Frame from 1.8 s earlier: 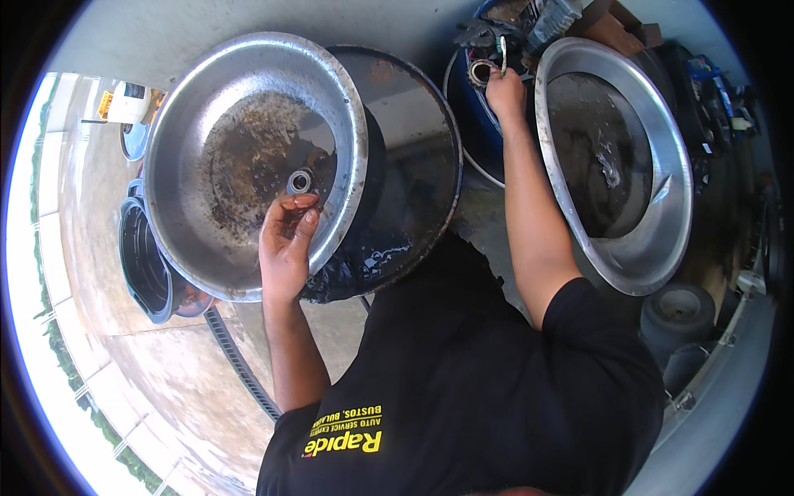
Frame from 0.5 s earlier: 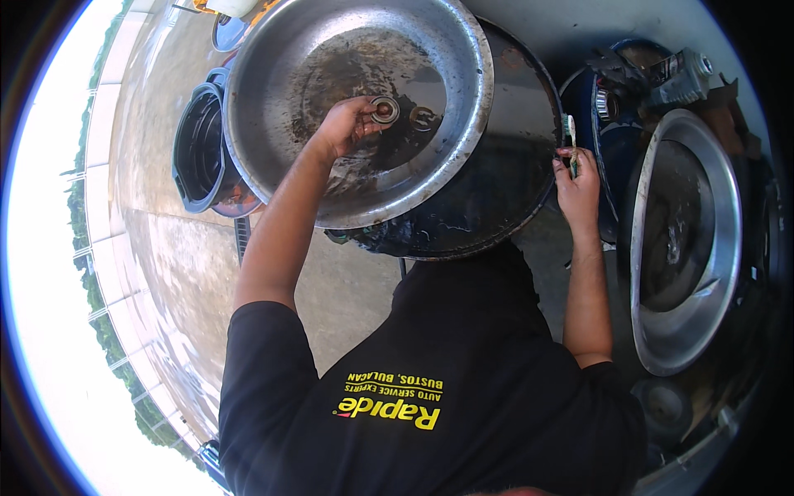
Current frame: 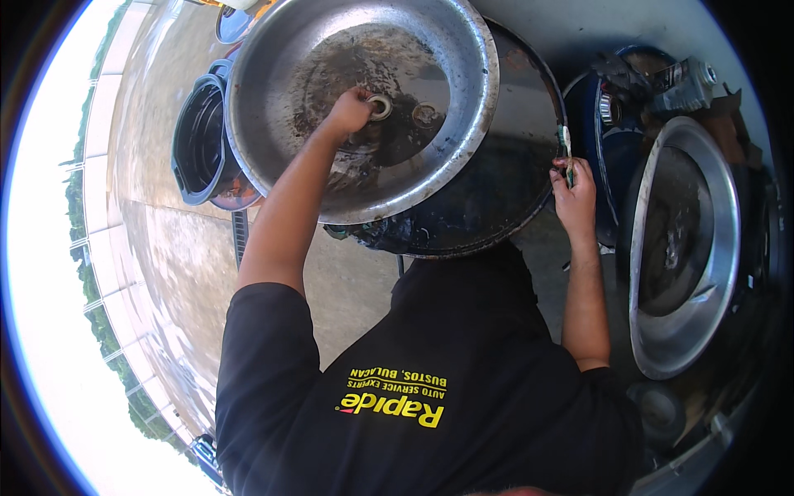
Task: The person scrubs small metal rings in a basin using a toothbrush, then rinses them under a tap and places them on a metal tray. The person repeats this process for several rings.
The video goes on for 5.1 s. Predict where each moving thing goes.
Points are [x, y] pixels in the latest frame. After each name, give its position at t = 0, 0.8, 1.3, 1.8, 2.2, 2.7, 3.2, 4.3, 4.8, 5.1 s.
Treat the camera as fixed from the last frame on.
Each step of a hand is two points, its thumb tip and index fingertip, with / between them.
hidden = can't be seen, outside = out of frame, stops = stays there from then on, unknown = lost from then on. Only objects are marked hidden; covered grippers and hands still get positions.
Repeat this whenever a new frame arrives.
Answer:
green and white toothbrush: [567, 154] [567, 159] [622, 100] [627, 89] [492, 90] [416, 116] [440, 144] [347, 155] hidden hidden
small tapered roller bearing: [378, 108] [432, 111] [378, 118] [356, 157] [408, 149] [399, 166] [232, 279] [276, 362] hidden hidden
large tapered roller bearing: [607, 105] [607, 105] [607, 102] [613, 85] [448, 99] [392, 156] [224, 266] [273, 355] [225, 295] [207, 268]
flat metal washer: [424, 115] [409, 102] [395, 91] [367, 122] [424, 124] hidden hidden hidden hidden hidden
thin dark metal ring: hidden hidden hidden hidden hidden hidden [232, 216] [262, 163] [168, 129] [151, 114]
left hand: [376, 107]/[371, 98] [429, 125]/[420, 98] [391, 85]/[399, 86] [345, 113]/[369, 117] [402, 116]/[403, 115] [383, 127]/[388, 114] [219, 264]/[209, 248] [275, 349]/[275, 348] [234, 298]/[235, 297] [210, 265]/[210, 264]
right hand: [555, 170]/[559, 163] [557, 175]/[563, 168] [604, 112]/[618, 111] [601, 87]/[606, 89] [459, 95]/[454, 93] [402, 164]/[397, 144] [456, 168]/[439, 143] [302, 149]/[302, 141] [193, 105]/[195, 108] [168, 93]/[169, 98]

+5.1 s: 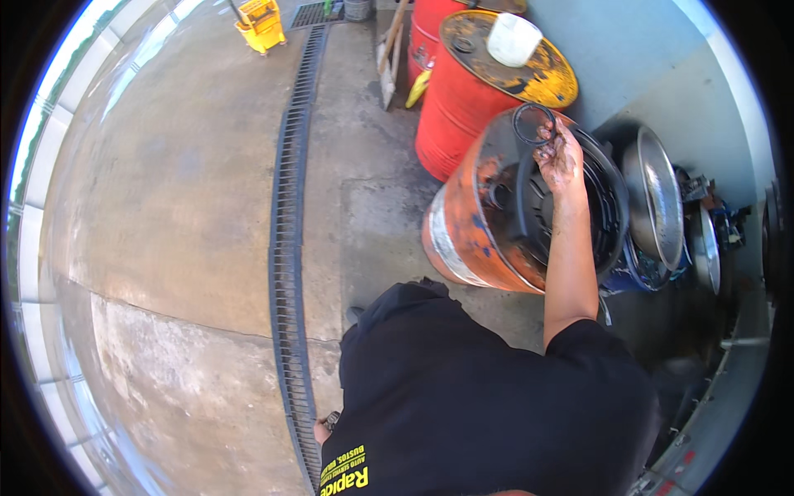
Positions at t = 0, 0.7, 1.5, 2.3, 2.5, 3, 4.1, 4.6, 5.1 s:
large tapered roller bearing: [331, 420] [224, 245] hidden hidden hidden outside outside outside outside
thin dark metal ring: [533, 124] [385, 31] hidden outside outside outside hidden hidden hidden
left hand: [322, 413]/[321, 413] [219, 238]/[221, 240] [241, 42]/[240, 43] outside outside outside outside outside outside
right hand: [559, 121]/[551, 127] [402, 36]/[409, 46] [385, 34]/[383, 34] outside outside outside outside outside outside

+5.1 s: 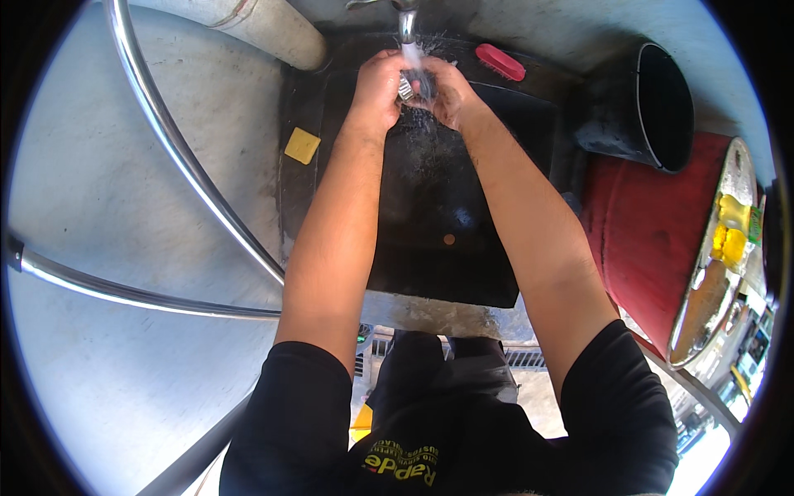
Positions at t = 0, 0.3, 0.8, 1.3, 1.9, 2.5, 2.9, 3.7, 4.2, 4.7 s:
small tapered roller bearing: [404, 88] [373, 99] [403, 98] [420, 100] [429, 84] hidden hidden hidden hidden hidden
large tapered roller bearing: [423, 84] [418, 79] [445, 64] [463, 70] [492, 91] [454, 60] [440, 68] [429, 103] [434, 92] [425, 67]
flat metal washer: hidden hidden [423, 87] [435, 79] [457, 97] [419, 82] [398, 75] hidden hidden hidden
thin dark metal ring: hidden hidden hidden hidden hidden [468, 56] [446, 55] [460, 65] [469, 72] hidden
left hand: [410, 59]/[413, 53] [370, 74]/[369, 72] [410, 73]/[408, 64] [415, 61]/[423, 65] [419, 55]/[420, 62] [384, 55]/[384, 52] [403, 71]/[406, 75] [401, 98]/[399, 93] [425, 85]/[419, 86] [428, 74]/[426, 70]
right hand: [417, 55]/[405, 60] [415, 49]/[404, 57] [428, 69]/[433, 55] [438, 74]/[458, 60] [464, 93]/[483, 83] [429, 65]/[459, 59] [419, 67]/[436, 57] [444, 79]/[422, 83] [442, 70]/[435, 74] [433, 49]/[418, 51]

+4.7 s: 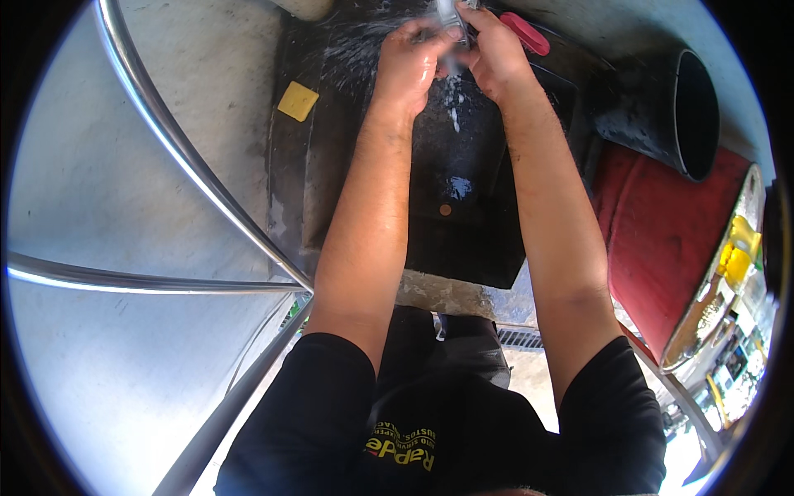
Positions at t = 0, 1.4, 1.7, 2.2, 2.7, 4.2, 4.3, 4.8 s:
large tapered roller bearing: [452, 22] [449, 35] [448, 39] [452, 36] [447, 38] [351, 268] stops
thin dark metal ring: hidden [487, 15] [477, 15] [490, 21] hidden [433, 55] [433, 59] [459, 46]
left hand: [457, 29]/[453, 26] [439, 28]/[440, 33] [440, 29]/[432, 24] [453, 46]/[438, 28] [459, 47]/[456, 45] [363, 279]/[357, 270] [361, 280]/[357, 270] [404, 189]/[395, 178]
right hand: [462, 5]/[444, 5] [471, 21]/[461, 19] [466, 22]/[452, 25] [470, 17]/[455, 19] [457, 18]/[441, 26] [431, 64]/[429, 68] [429, 71]/[428, 72] [444, 48]/[443, 54]

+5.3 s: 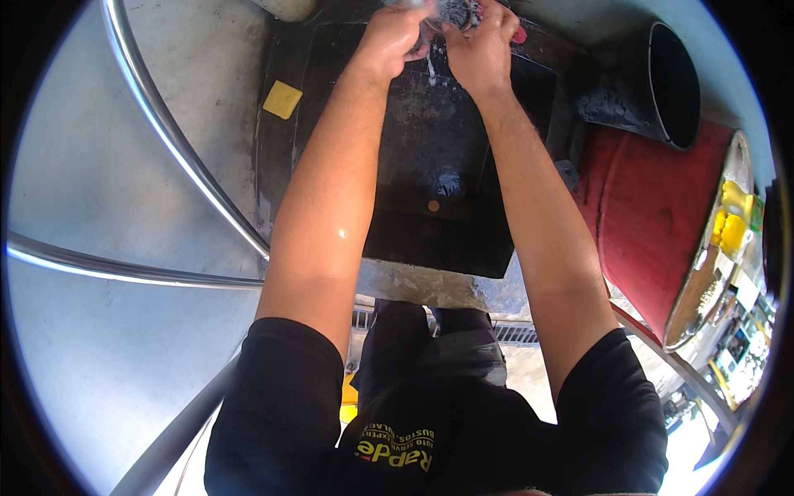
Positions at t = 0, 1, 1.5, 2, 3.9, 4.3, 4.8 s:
small tapered roller bearing: [426, 7] [412, 23] [412, 29] [385, 22] hidden hidden hidden
thin dark metal ring: [462, 12] [535, 240] [523, 265] stops
left hand: [430, 7]/[432, 18] outside/[425, 4] [401, 0]/[414, 4] outside outside outside [422, 1]/[405, 2]
right hand: [463, 11]/outside [542, 231]/[538, 225] [534, 212]/[541, 203] [436, 4]/outside outside [388, 55]/[397, 30] outside

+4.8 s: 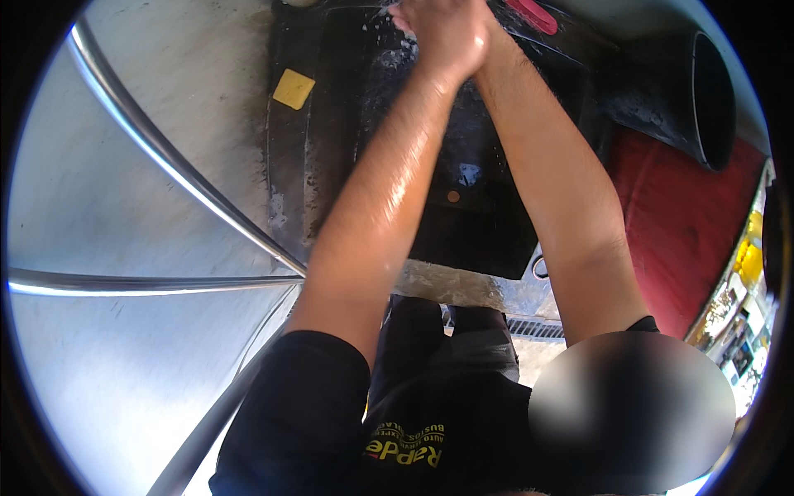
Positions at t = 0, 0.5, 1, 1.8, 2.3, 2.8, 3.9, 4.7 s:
small tapered roller bearing: hidden hidden hidden [399, 15] outside outside outside hidden
flat metal washer: hidden hidden hidden [446, 11] [504, 16] [566, 169] [435, 9] [471, 41]
right hand: outside outside outside outside [512, 18]/[492, 8] [566, 175]/[569, 150] outside [476, 33]/[468, 18]

